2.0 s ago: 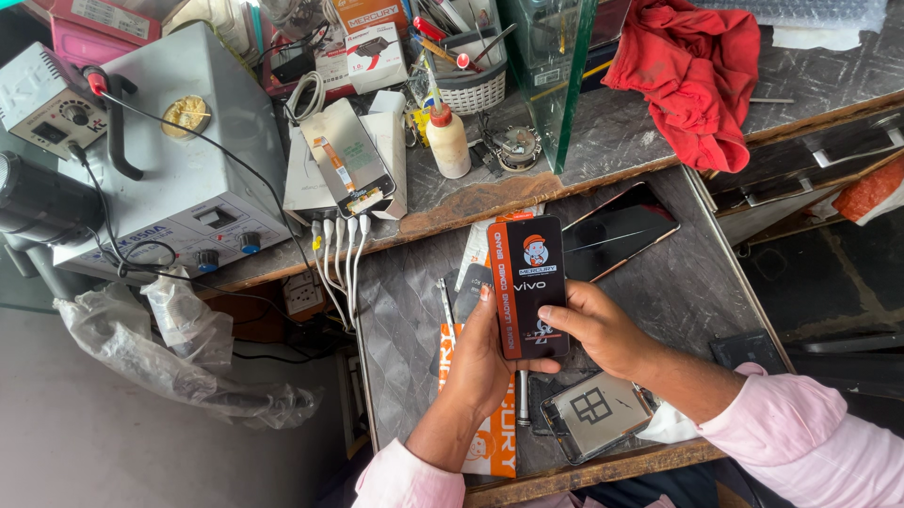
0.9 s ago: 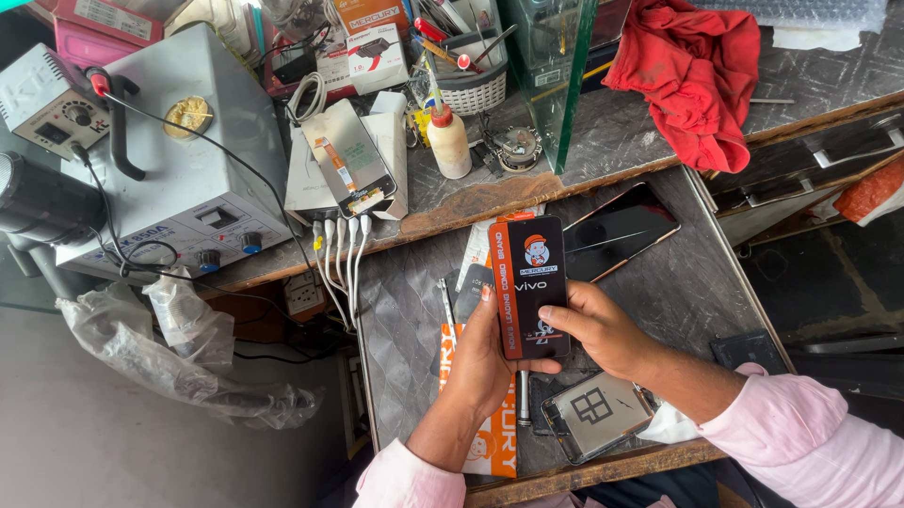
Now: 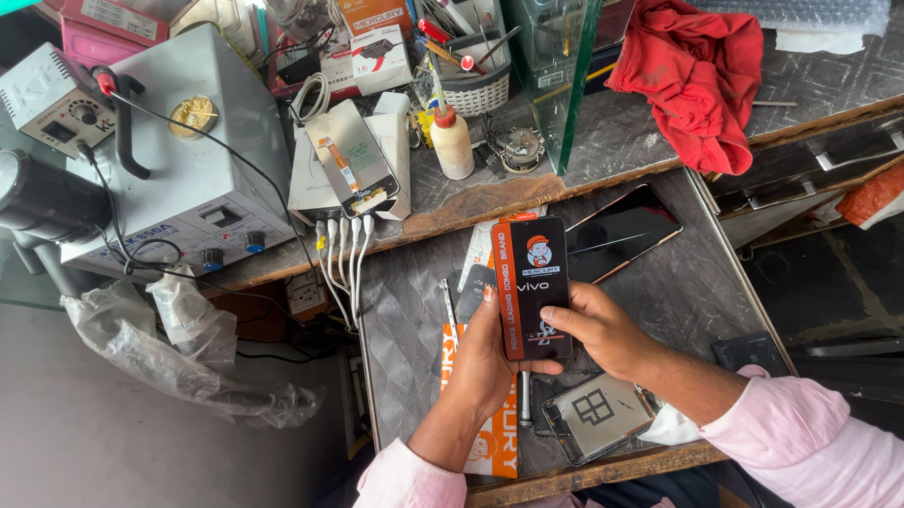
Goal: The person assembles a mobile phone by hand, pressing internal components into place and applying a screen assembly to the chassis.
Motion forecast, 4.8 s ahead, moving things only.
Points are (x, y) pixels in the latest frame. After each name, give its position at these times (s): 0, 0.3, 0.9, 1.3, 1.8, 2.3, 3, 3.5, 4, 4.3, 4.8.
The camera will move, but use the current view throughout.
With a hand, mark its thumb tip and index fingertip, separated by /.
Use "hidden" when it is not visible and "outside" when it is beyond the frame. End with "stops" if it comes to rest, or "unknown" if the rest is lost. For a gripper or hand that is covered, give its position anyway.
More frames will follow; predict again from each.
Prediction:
right hand: (546, 313)/(528, 310) (546, 313)/(528, 310) (546, 313)/(528, 310) (545, 313)/(529, 310) (547, 313)/(529, 310) (547, 312)/(529, 307) (547, 312)/(529, 309) (537, 337)/(524, 307) (536, 344)/(523, 297) (538, 338)/(525, 286) (580, 265)/(555, 265)

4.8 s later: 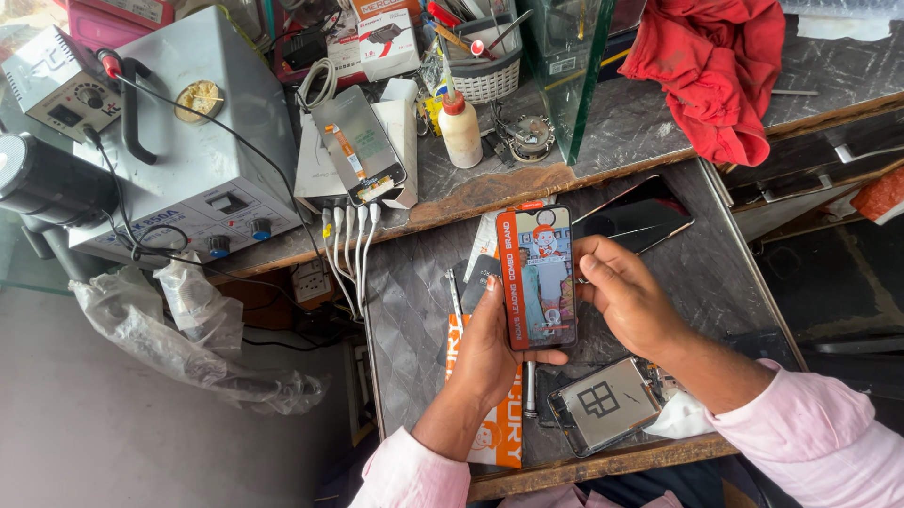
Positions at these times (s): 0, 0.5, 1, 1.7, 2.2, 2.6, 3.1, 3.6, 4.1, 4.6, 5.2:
left hand: (490, 278)/(545, 278) (489, 279)/(544, 279) (512, 288)/(546, 273) (524, 299)/(546, 269) (519, 296)/(543, 268) (515, 295)/(541, 268) (515, 294)/(543, 270) (514, 292)/(542, 268) (514, 291)/(544, 269) (519, 298)/(546, 270) (514, 290)/(544, 269)
right hand: (590, 257)/(564, 257) (557, 301)/(539, 265) (562, 309)/(541, 264) (547, 331)/(547, 246) (565, 322)/(547, 253) (570, 329)/(548, 249) (578, 320)/(544, 252) (569, 333)/(549, 249) (568, 329)/(548, 251) (579, 277)/(599, 200) (573, 289)/(572, 240)

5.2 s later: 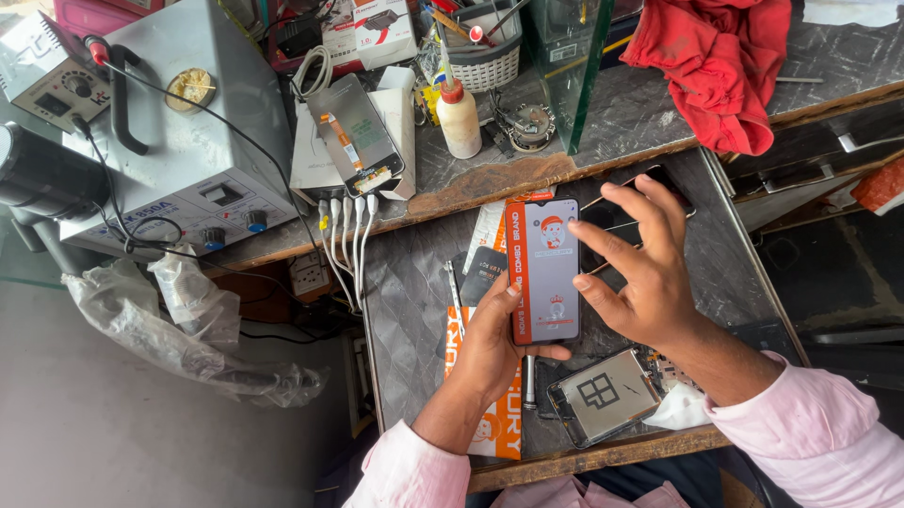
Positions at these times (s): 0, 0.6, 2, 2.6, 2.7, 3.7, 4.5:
smartphone with orange-striped screen film: (542, 271) (526, 264) stops
left hand: (513, 282)/(543, 260) (496, 276)/(528, 254) stops
right hand: (573, 281)/(572, 231) (559, 307)/(557, 280) (563, 298)/(560, 268) (560, 296)/(555, 270) (561, 294)/(558, 269) (555, 297)/(554, 243) (553, 299)/(556, 234)

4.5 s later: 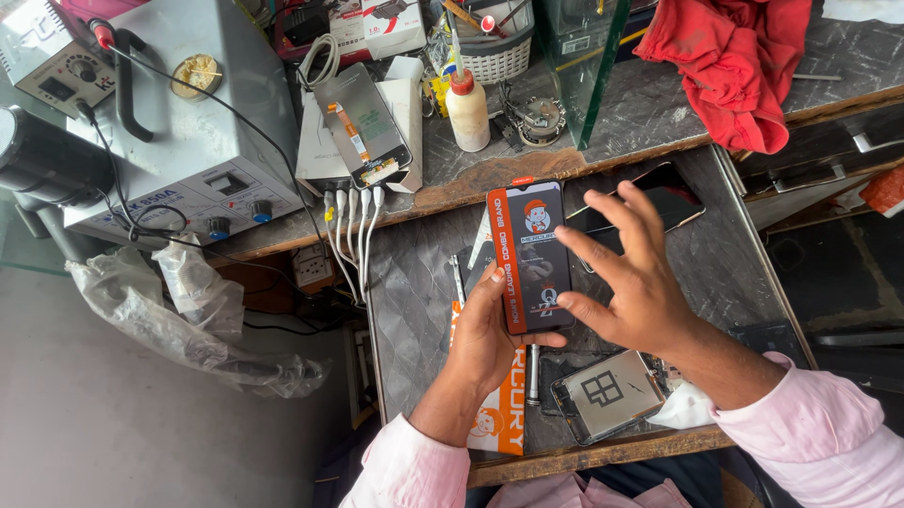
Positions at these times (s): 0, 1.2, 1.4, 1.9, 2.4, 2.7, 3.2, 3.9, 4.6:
right hand: (559, 295)/(564, 230) (727, 471)/(666, 394) (760, 505)/(702, 426) (744, 500)/(721, 446) (685, 393)/(702, 380) (594, 232)/(603, 230) (543, 326)/(540, 233) (560, 265)/(564, 203) (570, 261)/(570, 218)

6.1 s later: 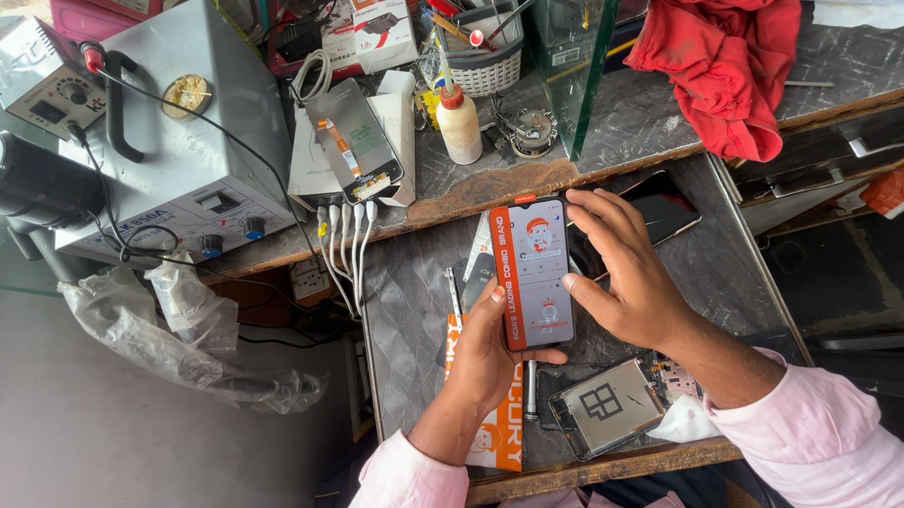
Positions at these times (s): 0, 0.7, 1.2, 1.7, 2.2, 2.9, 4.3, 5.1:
right hand: (568, 278)/(568, 207) (570, 269)/(575, 201) (585, 267)/(569, 225) (572, 296)/(555, 237) (575, 336)/(545, 297) (575, 326)/(543, 280) (570, 333)/(543, 306) (571, 287)/(552, 231)

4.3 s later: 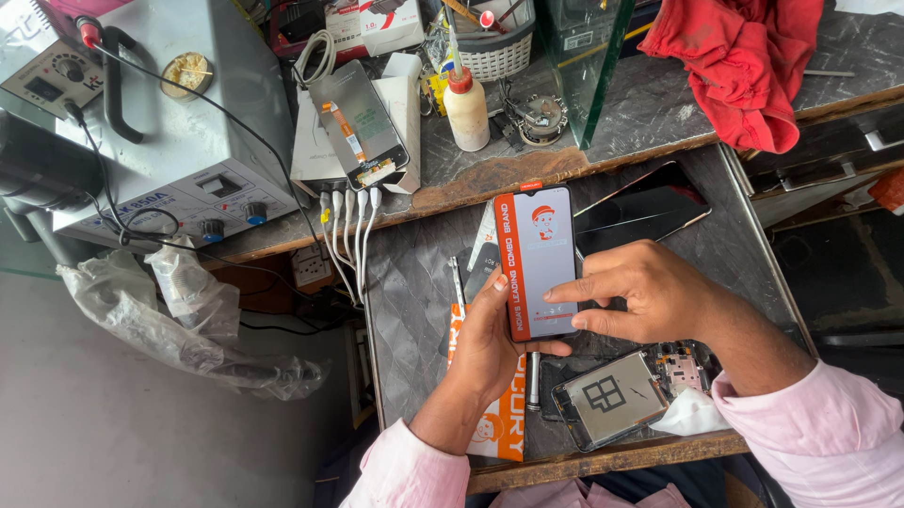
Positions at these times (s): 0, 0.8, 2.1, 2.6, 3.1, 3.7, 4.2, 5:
right hand: (579, 326)/(552, 298) (580, 279)/(563, 222) (572, 304)/(547, 238) (577, 315)/(546, 260) (574, 333)/(544, 294) (579, 332)/(539, 272) (577, 309)/(549, 242) (574, 312)/(543, 272)

